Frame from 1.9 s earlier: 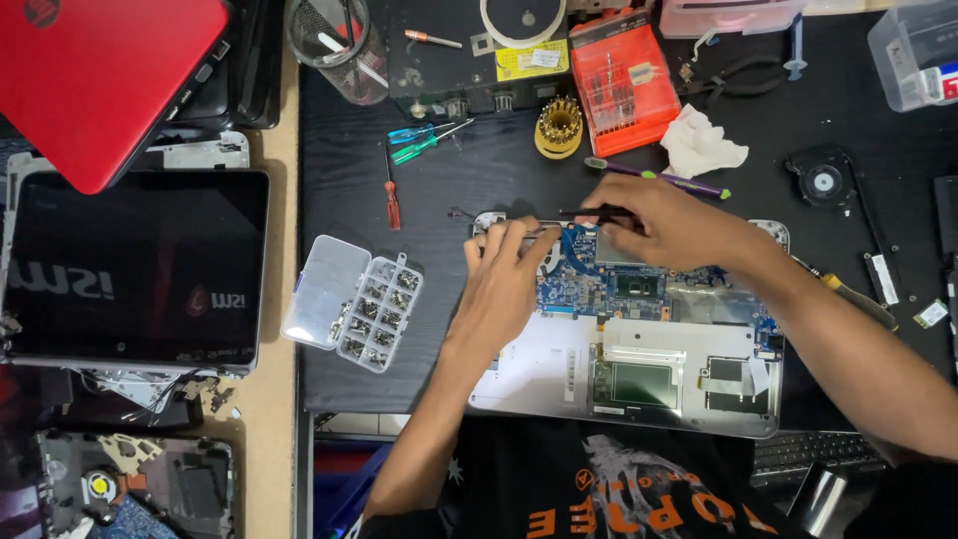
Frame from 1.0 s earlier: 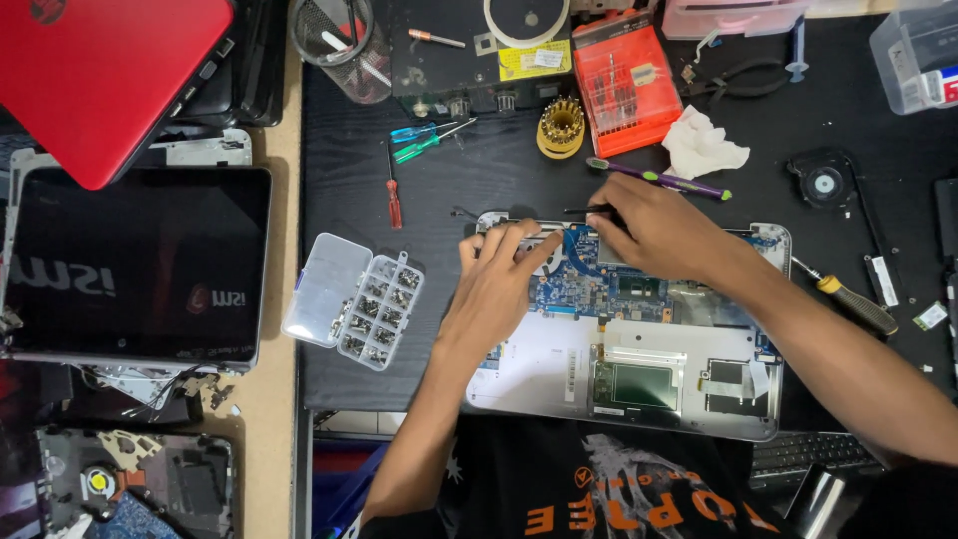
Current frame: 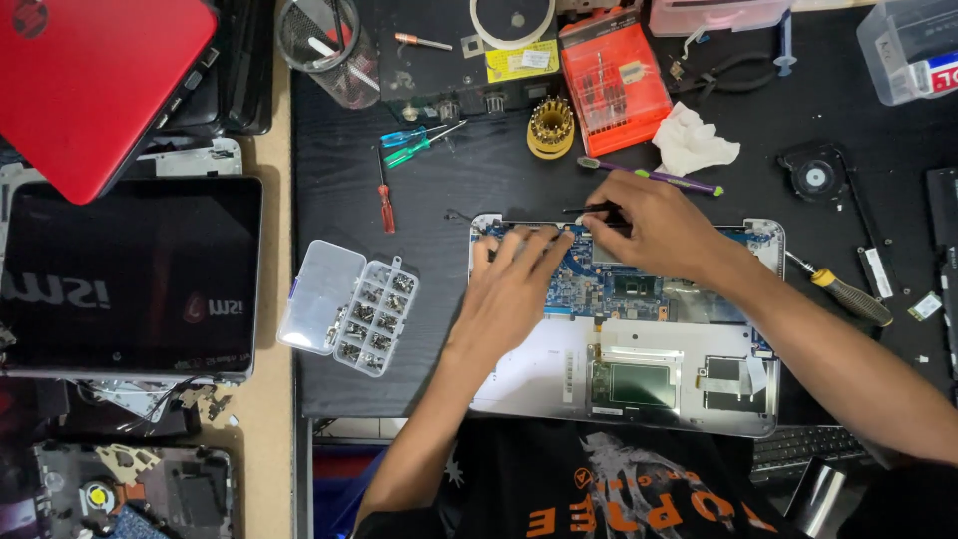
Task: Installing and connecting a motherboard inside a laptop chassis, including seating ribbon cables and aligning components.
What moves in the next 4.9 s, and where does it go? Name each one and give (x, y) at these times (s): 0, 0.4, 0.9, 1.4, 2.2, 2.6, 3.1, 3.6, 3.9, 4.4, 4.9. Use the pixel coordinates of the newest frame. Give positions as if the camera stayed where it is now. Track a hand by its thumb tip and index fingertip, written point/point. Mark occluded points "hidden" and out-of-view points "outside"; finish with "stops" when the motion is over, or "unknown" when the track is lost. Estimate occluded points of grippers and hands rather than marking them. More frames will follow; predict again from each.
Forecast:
black tweezers: (596, 210) (606, 213) (674, 223) (813, 260) (667, 198) (650, 187) (638, 200) (598, 216) (601, 215) (599, 221) (592, 224)
white ribbon cable: (545, 228) (546, 230) hidden hidden (561, 231) (566, 229) (564, 233) (562, 230) (563, 228) (559, 231) (546, 234)
left hand: (535, 266)/(569, 245) (552, 273)/(575, 242) (557, 263)/(570, 243) (548, 222)/(563, 222) (571, 235)/(576, 226) (572, 230)/(578, 221) (566, 229)/(571, 222) (564, 229)/(564, 222) (565, 231)/(560, 223) (552, 235)/(558, 227) (537, 244)/(547, 233)
right hand: (590, 219)/(593, 211) (588, 223)/(582, 209) (662, 233)/(642, 214) (812, 274)/(807, 289) (672, 209)/(646, 232) (654, 195)/(626, 210) (626, 214)/(614, 221) (577, 224)/(586, 228) (582, 222)/(587, 222) stops

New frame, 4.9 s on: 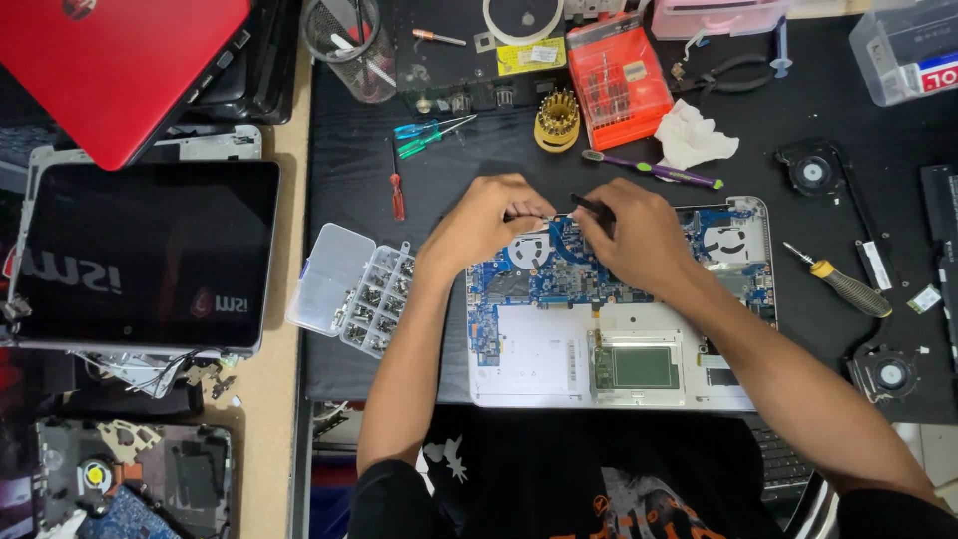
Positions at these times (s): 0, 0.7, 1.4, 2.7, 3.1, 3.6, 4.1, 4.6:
black tweezers: (596, 210) (599, 210) (601, 199) (608, 210) (588, 207) (592, 201) (584, 203) (576, 208)
white ribbon cable: (551, 217) (550, 219) (564, 216) (571, 212) (558, 211) (556, 212) (549, 215) (533, 219)
left hand: (543, 227)/(552, 216) (547, 227)/(550, 219) (547, 217)/(571, 212) (574, 217)/(574, 207) (566, 212)/(566, 203) (567, 214)/(570, 207) (550, 201)/(561, 191) (538, 229)/(546, 213)

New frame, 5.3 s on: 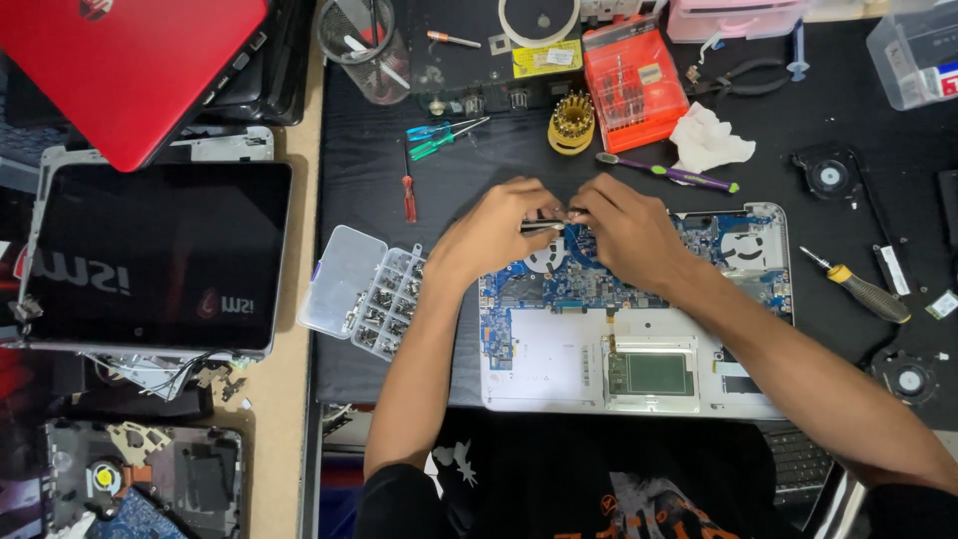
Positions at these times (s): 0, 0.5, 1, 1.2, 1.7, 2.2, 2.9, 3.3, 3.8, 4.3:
black tweezers: (578, 213) (633, 243) (693, 277) (701, 281) (736, 282) (737, 296) (762, 287) (761, 300) (796, 331) hidden
blue laptop motherboard: (626, 275) (626, 275) (626, 275) (626, 275) (624, 271) (624, 271) (625, 280) (624, 283) (629, 297) (631, 308)
silver laptop chassis: (635, 314) (635, 314) (635, 314) (635, 314) (635, 310) (636, 310) (634, 320) (632, 323) (628, 339) (622, 343)
white ribbon cable: (546, 225) (551, 220) (537, 203) (538, 202) (532, 201) (531, 200) (529, 205) (565, 212) (548, 191) (552, 193)
left hand: (554, 235)/(555, 218) (567, 235)/(567, 223) (555, 220)/(529, 235) (556, 219)/(515, 235) (550, 215)/(532, 229) (548, 213)/(520, 232) (551, 215)/(513, 233) (548, 229)/(552, 222) (544, 221)/(526, 229) (546, 220)/(528, 228)
right hand: (580, 206)/(577, 209) (568, 203)/(564, 199) (659, 315)/(683, 265) (660, 336)/(680, 264) (701, 302)/(729, 233) (712, 309)/(742, 263) (751, 304)/(769, 282) (756, 329)/(771, 288) (766, 362)/(776, 310) (770, 392)/(779, 336)

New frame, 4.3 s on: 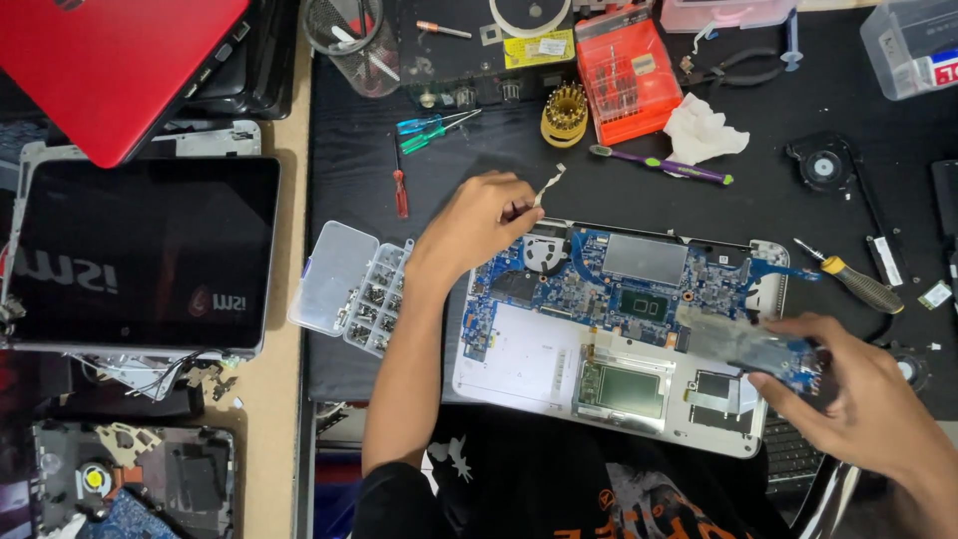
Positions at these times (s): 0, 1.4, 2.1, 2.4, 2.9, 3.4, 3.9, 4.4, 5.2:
black tweezers: hidden hidden (736, 368) (745, 365) (760, 360) hidden hidden hidden hidden
blue laptop motherboard: (626, 301) (618, 322) (619, 323) (618, 325) (619, 324) (621, 305) (617, 297) (613, 294) (612, 292)
white ribbon cable: (546, 186) (580, 223) (583, 226) (582, 227) (547, 225) stops
left hand: (540, 213)/(521, 221) (565, 229)/(568, 231) (563, 227)/(567, 225) (561, 226)/(581, 223) (494, 256)/(488, 272) (500, 236)/(508, 231) (465, 250)/(472, 234) (460, 255)/(472, 234) (506, 283)/(485, 214)
right hand: (764, 384)/(773, 328) (731, 385)/(742, 326) (730, 388)/(742, 326) (717, 386)/(744, 328) (718, 377)/(758, 338) (717, 368)/(756, 326) (735, 364)/(761, 309) (727, 360)/(754, 308) (702, 354)/(729, 307)

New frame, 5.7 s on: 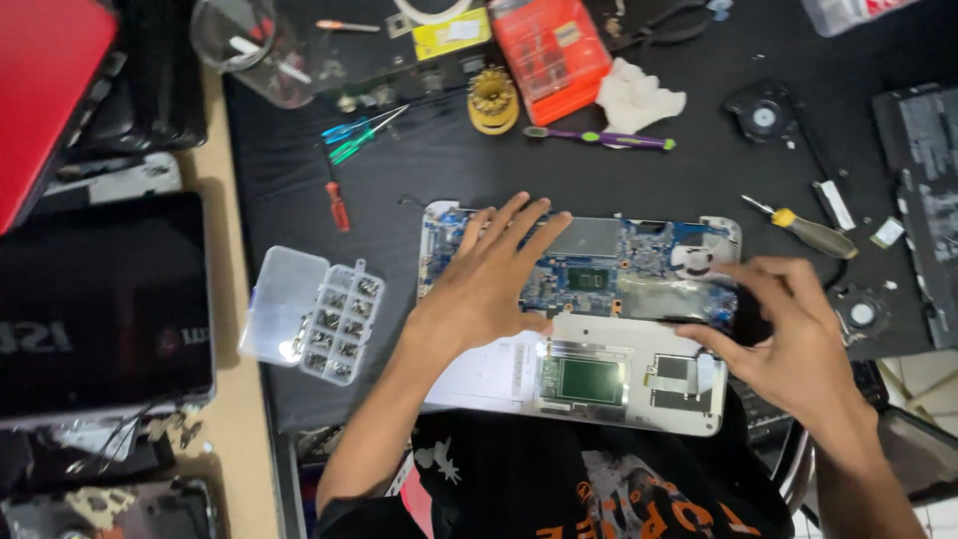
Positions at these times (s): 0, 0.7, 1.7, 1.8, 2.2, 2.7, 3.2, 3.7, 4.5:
black tweezers: (681, 323) (759, 288) (752, 300) (751, 301) (744, 294) (746, 294) (745, 293) (763, 302) (764, 330)
blue laptop motherboard: (572, 277) (567, 250) (559, 256) (558, 256) (557, 256) (550, 257) (549, 258) stops
left hand: (552, 331)/(567, 218) (576, 296)/(585, 190) (661, 267)/(689, 259) (660, 268)/(689, 258) (658, 271)/(689, 262) (656, 274)/(682, 263) (653, 271)/(680, 261) (658, 266)/(674, 265) (647, 262)/(676, 263)
right hand: (687, 338)/(715, 266) (722, 304)/(749, 275) (735, 297)/(739, 291) (733, 295)/(739, 289) (733, 292)/(738, 286) (732, 289)/(736, 287) (720, 292)/(737, 286) (730, 316)/(752, 289) (747, 314)/(739, 310)

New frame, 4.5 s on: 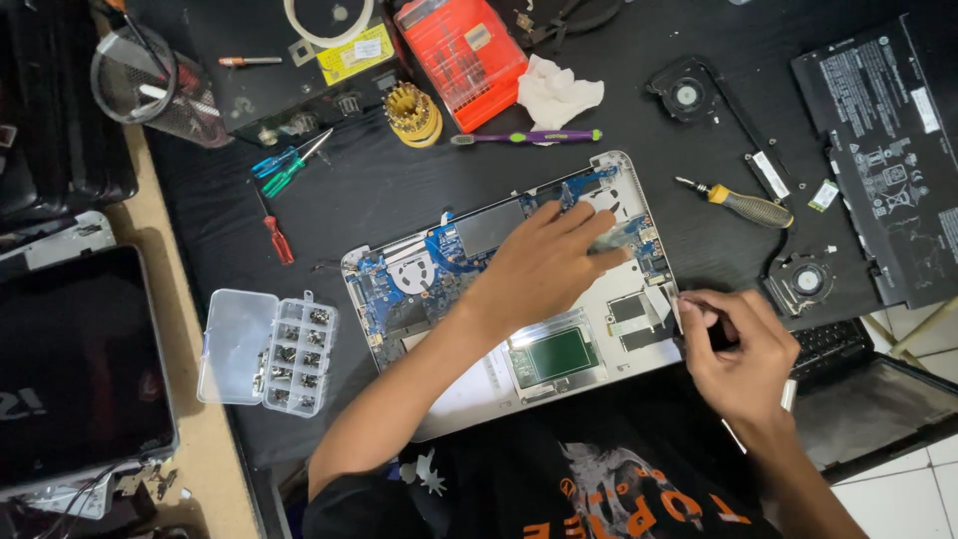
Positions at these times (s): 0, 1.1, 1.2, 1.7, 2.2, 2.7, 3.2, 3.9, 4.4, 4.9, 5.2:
black tweezers: (709, 313) (519, 256) (526, 263) (544, 303) (616, 302) (610, 236) (464, 214) (458, 205) (447, 206) (437, 246) (485, 344)
white ribbon cable: (407, 247) (397, 248) (399, 247) (404, 249) (401, 247) (414, 240) (427, 233) (416, 238) (411, 245) (407, 251) (407, 251)
left hand: (589, 258)/(618, 255) (415, 269)/(416, 230) (415, 270)/(416, 233) (423, 272)/(412, 238) (424, 268)/(420, 236) (490, 253)/(467, 221) (462, 269)/(428, 215) (440, 246)/(420, 235) (429, 241)/(416, 226) (422, 335)/(411, 233) (425, 344)/(415, 226)
right hand: (692, 299)/(684, 295) (533, 251)/(496, 236) (544, 261)/(495, 235) (557, 301)/(524, 261) (658, 308)/(616, 261) (612, 236)/(578, 213) (454, 227)/(444, 217) (440, 224)/(433, 215) (426, 224)/(429, 220) (440, 251)/(439, 267) (478, 355)/(505, 364)

